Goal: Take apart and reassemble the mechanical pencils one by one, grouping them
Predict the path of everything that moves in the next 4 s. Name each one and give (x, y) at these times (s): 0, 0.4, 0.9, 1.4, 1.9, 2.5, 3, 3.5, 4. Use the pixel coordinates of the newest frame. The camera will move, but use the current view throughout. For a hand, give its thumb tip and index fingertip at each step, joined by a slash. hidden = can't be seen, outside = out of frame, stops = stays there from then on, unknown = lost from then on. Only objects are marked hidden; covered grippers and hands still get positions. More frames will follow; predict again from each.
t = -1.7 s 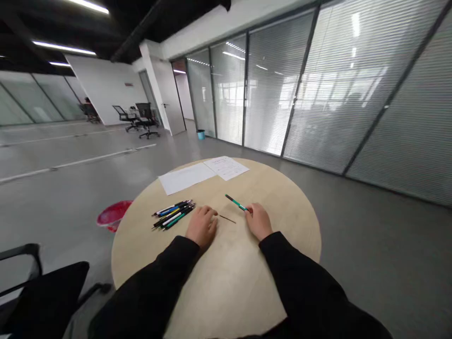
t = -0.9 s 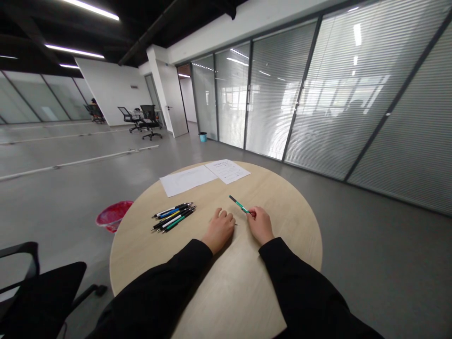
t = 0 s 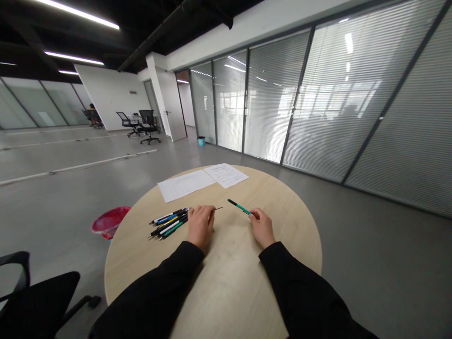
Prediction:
green mechanical pencil with black grip: (242, 208) (239, 211) (237, 213) (232, 218) (234, 216) (231, 218) (230, 220) stops
left hand: (214, 212)/(216, 212) (207, 210)/(209, 211) (209, 211)/(211, 213) (214, 217)/(219, 215) (208, 213)/(207, 208) (213, 214)/(212, 218) stops
right hand: (251, 214)/(249, 215) (249, 216)/(246, 216) (248, 217)/(244, 217) (244, 222)/(238, 221) (246, 220)/(241, 218) (244, 221)/(239, 219) (242, 223)/(238, 221) (242, 222)/(238, 221) (239, 228)/(236, 226)

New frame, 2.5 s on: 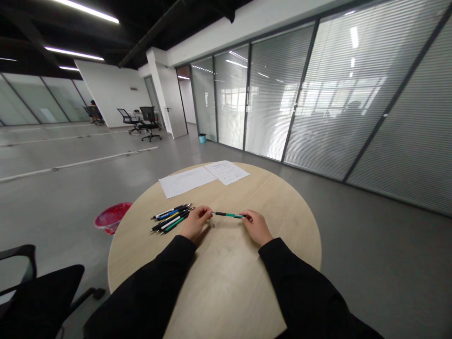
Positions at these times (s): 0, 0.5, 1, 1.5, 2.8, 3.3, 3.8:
left hand: (213, 211)/(212, 214) (213, 211)/(211, 216) (215, 212)/(212, 217) (214, 212)/(212, 216) (208, 220)/(209, 224) (210, 215)/(211, 214) (210, 213)/(211, 213)

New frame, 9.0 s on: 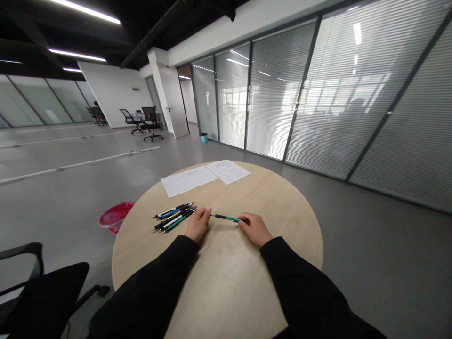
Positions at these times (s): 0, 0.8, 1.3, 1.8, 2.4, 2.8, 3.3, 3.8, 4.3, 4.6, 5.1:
left hand: (212, 208)/(208, 220) (213, 209)/(210, 220) (214, 209)/(210, 220) (215, 210)/(211, 221) (218, 215)/(215, 217) (218, 217)/(216, 213) (218, 216)/(215, 209) (214, 210)/(210, 223) (215, 212)/(212, 222) (217, 216)/(215, 217) (214, 211)/(214, 217)

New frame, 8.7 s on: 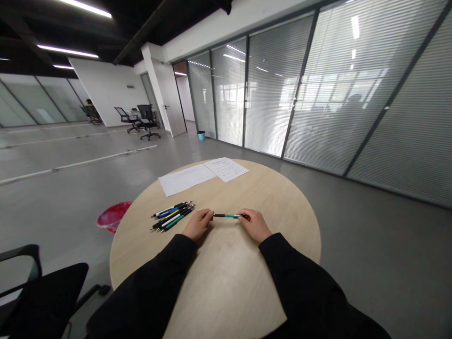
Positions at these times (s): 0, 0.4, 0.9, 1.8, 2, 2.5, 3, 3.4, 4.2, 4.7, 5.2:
green mechanical pencil with black grip: (230, 216) (229, 216) (229, 215) (223, 215) (223, 215) (220, 214) stops
small metal pencil tip cone: (213, 215) (213, 215) (214, 211) (211, 201) (213, 200) (210, 198) (214, 199) stops
left hand: (215, 211)/(211, 222) (216, 212)/(212, 222) (217, 212)/(213, 218) (218, 208)/(219, 207) (220, 209)/(221, 207) (217, 207)/(217, 205) (220, 209)/(217, 210) (222, 209)/(222, 208) stops
right hand: (240, 218)/(236, 218) (240, 218)/(236, 218) (238, 219)/(235, 219) (230, 225)/(227, 225) (229, 227)/(226, 226) (226, 231)/(219, 219) (223, 236)/(216, 228) (223, 236)/(221, 235) stops

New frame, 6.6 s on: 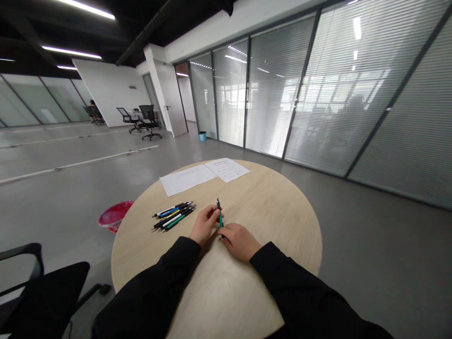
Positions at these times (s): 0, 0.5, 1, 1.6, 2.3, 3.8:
green mechanical pencil with black grip: (220, 218) (221, 218) (220, 218) (220, 218) (220, 215) (230, 213)
small metal pencil tip cone: (218, 199) (217, 199) (217, 199) (216, 199) (207, 200) (213, 209)
right hand: (223, 239)/(219, 238) (223, 239)/(219, 239) (223, 239)/(219, 239) (224, 239)/(219, 237) (232, 230)/(225, 219) (242, 216)/(241, 220)

